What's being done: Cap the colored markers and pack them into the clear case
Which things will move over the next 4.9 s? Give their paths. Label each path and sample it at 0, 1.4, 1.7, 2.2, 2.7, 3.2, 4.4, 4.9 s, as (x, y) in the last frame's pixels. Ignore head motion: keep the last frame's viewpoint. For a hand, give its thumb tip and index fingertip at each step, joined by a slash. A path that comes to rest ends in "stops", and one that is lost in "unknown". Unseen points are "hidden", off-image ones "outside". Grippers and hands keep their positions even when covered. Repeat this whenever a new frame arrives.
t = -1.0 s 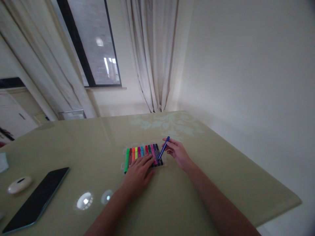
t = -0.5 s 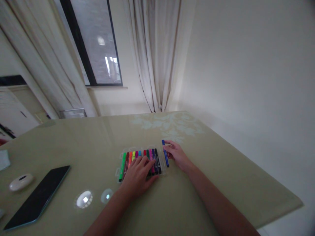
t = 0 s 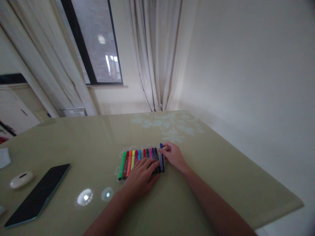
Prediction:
clear plastic marker case: (141, 163) (143, 158) (144, 153) (147, 161) (146, 162) (148, 162) (163, 153) (193, 145)
left hand: (157, 175)/(161, 163) (125, 144)/(124, 140) (147, 156)/(143, 143) (143, 156)/(144, 151) (143, 158)/(144, 151) (145, 159)/(143, 149) (158, 174)/(161, 164) (156, 171)/(153, 176)
right hand: (159, 149)/(160, 147) (161, 147)/(161, 154) (149, 161)/(145, 152) (158, 152)/(155, 143) (158, 153)/(155, 147) (158, 154)/(154, 148) (166, 144)/(165, 143) (196, 137)/(194, 136)

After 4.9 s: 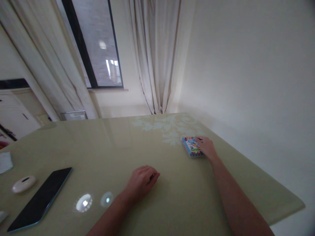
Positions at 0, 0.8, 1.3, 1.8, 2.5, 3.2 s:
clear plastic marker case: (194, 147) (194, 146) (194, 146) (194, 146) (191, 144) (174, 149)
left hand: (158, 174)/(155, 179) (158, 186)/(167, 184) (159, 194)/(168, 190) (162, 197)/(171, 191) (155, 173)/(153, 178) (147, 177)/(157, 161)
right hand: (196, 139)/(195, 138) (142, 185)/(136, 181) (141, 188)/(136, 185) (144, 202)/(137, 191) (181, 139)/(187, 140) (172, 148)/(178, 140)

